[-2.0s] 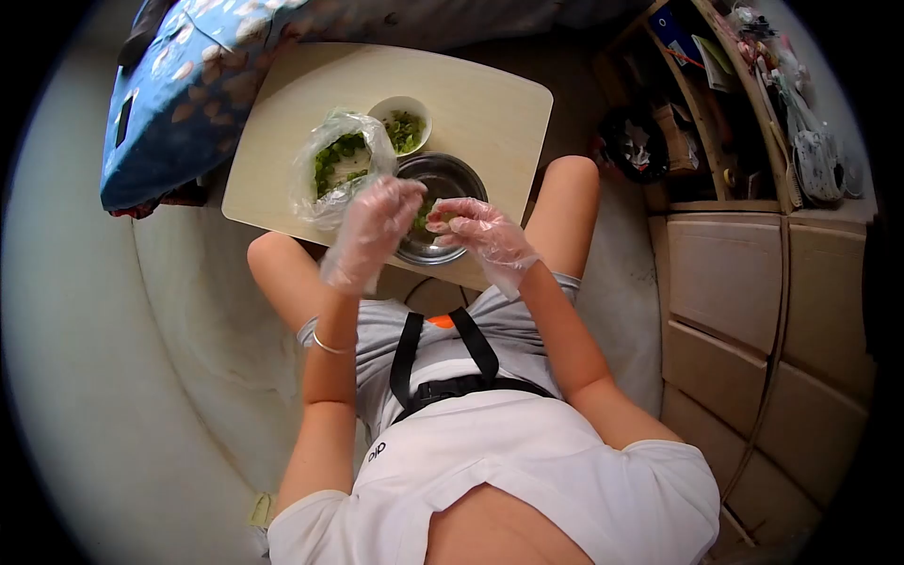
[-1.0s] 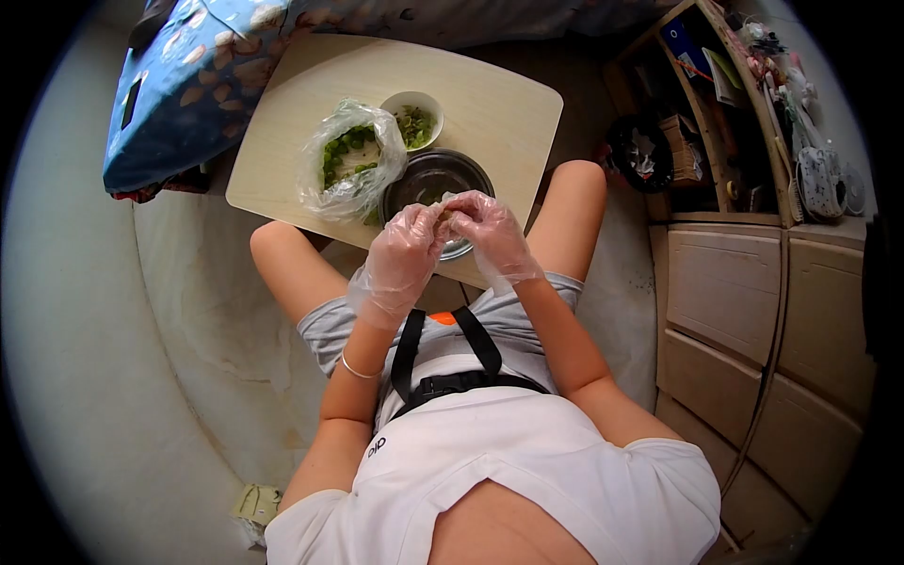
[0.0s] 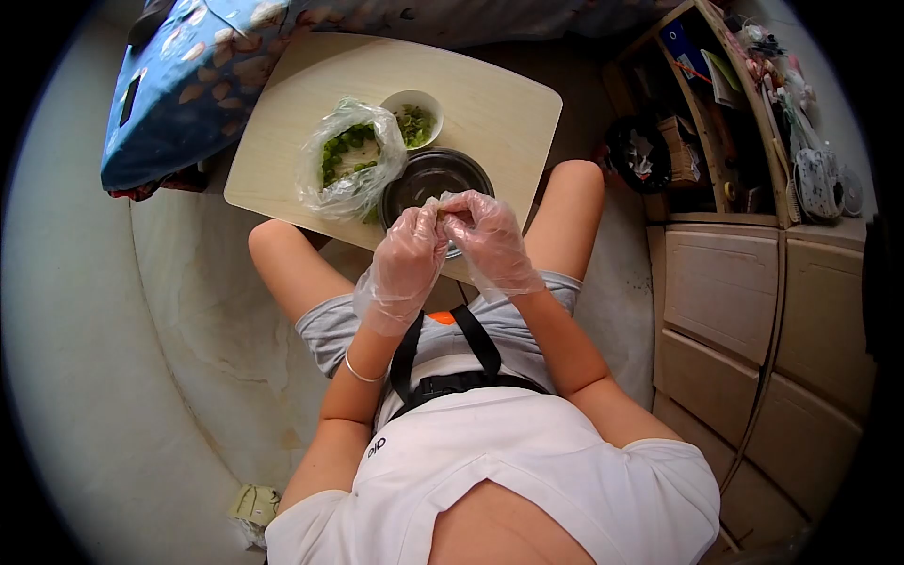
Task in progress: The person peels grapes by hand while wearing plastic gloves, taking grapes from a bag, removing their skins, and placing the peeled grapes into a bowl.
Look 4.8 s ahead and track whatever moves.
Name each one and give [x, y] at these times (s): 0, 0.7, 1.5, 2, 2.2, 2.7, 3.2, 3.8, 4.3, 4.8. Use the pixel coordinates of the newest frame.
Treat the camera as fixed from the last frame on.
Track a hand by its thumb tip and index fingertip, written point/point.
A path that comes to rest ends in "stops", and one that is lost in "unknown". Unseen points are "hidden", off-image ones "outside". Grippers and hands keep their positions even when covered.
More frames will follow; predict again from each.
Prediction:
green grape: [439, 215] [440, 215] [439, 220] [438, 222] [438, 223] hidden hidden [433, 219] [406, 215] hidden
left hand: [439, 226]/[435, 203] [431, 219]/[446, 220] [433, 225]/[446, 218] [434, 225]/[445, 228] [435, 225]/[445, 232] [434, 233]/[447, 238] [442, 234]/[447, 232] [426, 221]/[434, 220] [401, 215]/[408, 211] [407, 221]/[408, 206]
right hand: [447, 221]/[443, 209] [449, 224]/[447, 210] [447, 224]/[444, 212] [443, 228]/[442, 221] [442, 230]/[440, 221] [446, 236]/[426, 222] [447, 224]/[442, 216] [469, 205]/[463, 198] [459, 144]/[452, 137] [421, 117]/[416, 108]

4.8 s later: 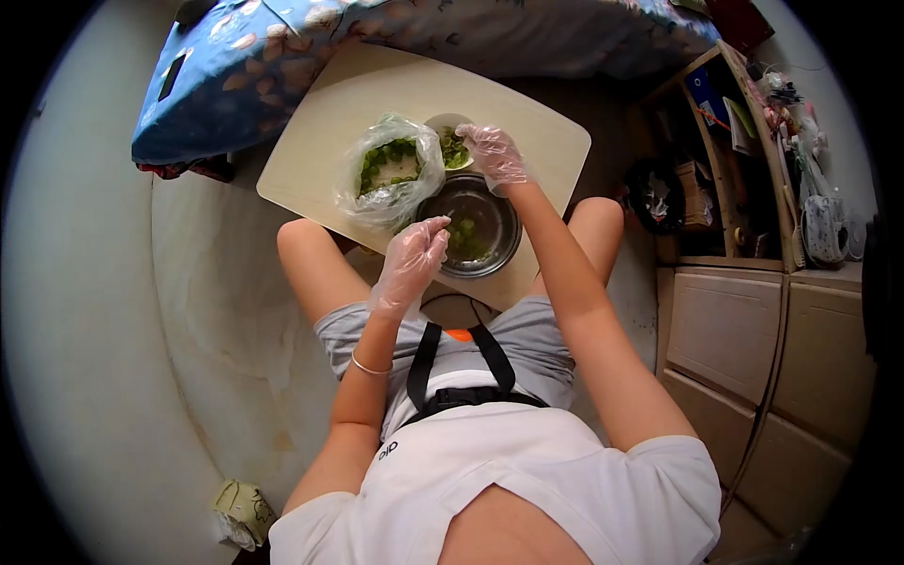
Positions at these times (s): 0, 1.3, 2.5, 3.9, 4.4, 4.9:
green grape: hidden hidden hidden hidden [465, 219] [491, 212]
left hand: [444, 235]/[445, 222] [393, 174]/[390, 171] [464, 215]/[463, 207] [466, 229]/[466, 219] [457, 221]/[462, 219] [451, 209]/[464, 210]
right hand: [463, 141]/[459, 131] [485, 228]/[484, 228] [468, 221]/[474, 202] [471, 229]/[469, 215] [465, 232]/[464, 215] [503, 214]/[494, 202]

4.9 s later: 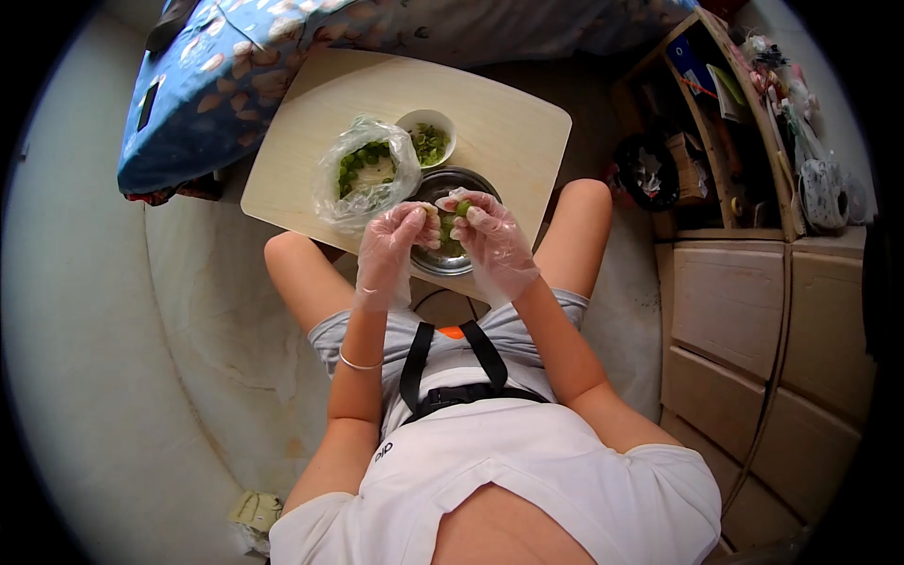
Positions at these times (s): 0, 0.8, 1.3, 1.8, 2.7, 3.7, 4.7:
green grape: [462, 209] [468, 231] [463, 226] [461, 230] [452, 224] stops
left hand: [421, 211]/[435, 210] [419, 125]/[416, 120] [417, 135]/[419, 127] [424, 133]/[422, 133] [443, 226]/[443, 219] stops
right hand: [474, 210]/[465, 199] [480, 227]/[466, 219] [474, 226]/[461, 217] [471, 228]/[460, 219] [453, 233]/[451, 217] [454, 234]/[450, 222] [453, 227]/[445, 214]

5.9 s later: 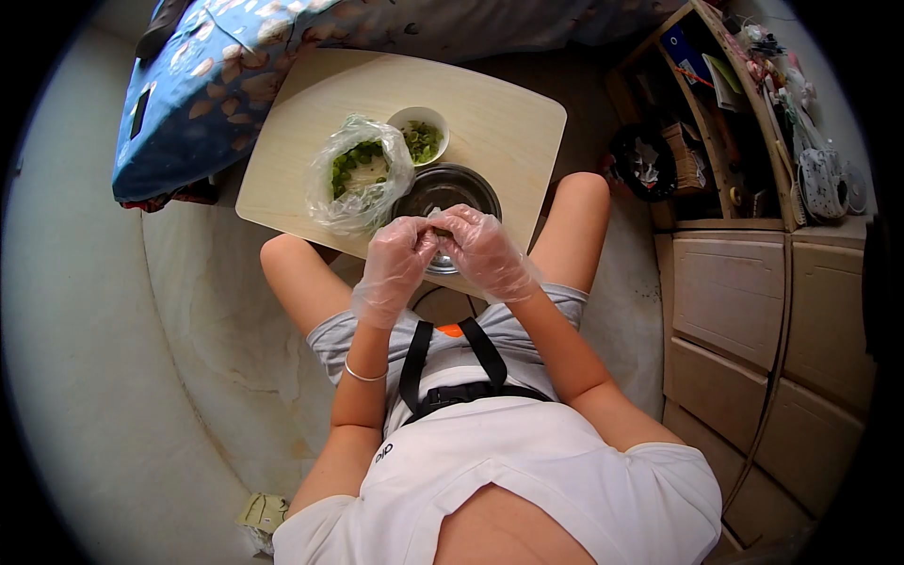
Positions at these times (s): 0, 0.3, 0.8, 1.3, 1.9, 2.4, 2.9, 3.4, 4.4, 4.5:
green grape: [439, 230] [438, 230] [443, 223] [455, 219] [458, 225] [457, 214] [450, 224] [450, 227] stops
left hand: [431, 233]/[431, 224] [429, 233]/[429, 229] [428, 228]/[433, 226] [403, 153]/[400, 144] [415, 124]/[413, 120] [447, 217]/[446, 213] [440, 229]/[439, 226] [441, 232]/[441, 225] [435, 233]/[435, 227] [435, 237]/[436, 229]
right hand: [442, 240]/[434, 222] [439, 240]/[434, 224] [450, 229]/[440, 212] [468, 217]/[450, 206] [467, 226]/[456, 214] [460, 222]/[455, 207] [452, 236]/[450, 220] [453, 238]/[449, 223] [452, 238]/[443, 224] [452, 241]/[443, 227]

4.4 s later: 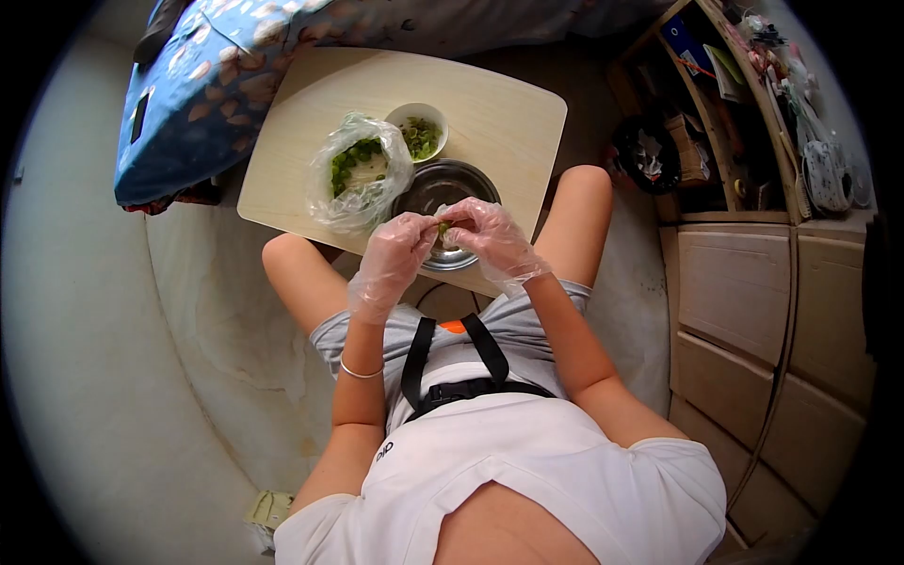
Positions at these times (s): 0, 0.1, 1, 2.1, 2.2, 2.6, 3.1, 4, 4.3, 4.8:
green grape: [444, 226] [443, 229] [443, 220] [473, 206] [472, 203] [464, 206] [451, 219] [446, 218] [447, 224] [445, 230]
left hand: [433, 231]/[433, 224] [433, 234]/[434, 226] [428, 220]/[432, 218] [404, 124]/[404, 114] [405, 122]/[404, 112] [447, 208]/[451, 197] [440, 225]/[443, 216] [435, 226]/[440, 218] [436, 229]/[439, 222] [437, 230]/[436, 227]
right hand: [451, 235]/[442, 221] [451, 238]/[442, 224] [455, 226]/[442, 210] [482, 210]/[472, 197] [481, 208]/[471, 193] [474, 209]/[469, 197] [457, 224]/[456, 212] [450, 225]/[450, 214] [453, 228]/[450, 217] [455, 228]/[445, 222]

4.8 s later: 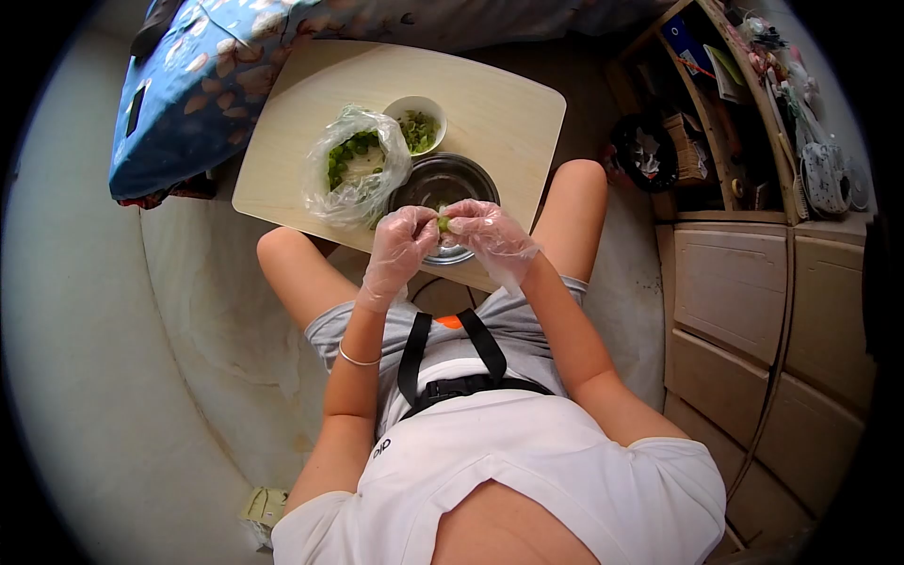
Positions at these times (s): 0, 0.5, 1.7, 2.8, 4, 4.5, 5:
green grape: [444, 223] [439, 217] [439, 222] [466, 210] [448, 209] [445, 215] [443, 223]
left hand: [435, 223]/[434, 221] [427, 219]/[426, 220] [430, 225]/[437, 226] [405, 114]/[408, 106] [439, 221]/[439, 209] [434, 224]/[434, 214] [427, 224]/[428, 220]
right hand: [454, 221]/[444, 216] [446, 220]/[441, 201] [449, 219]/[438, 214] [482, 207]/[466, 197] [453, 216]/[450, 199] [452, 223]/[446, 208] [459, 221]/[446, 210]

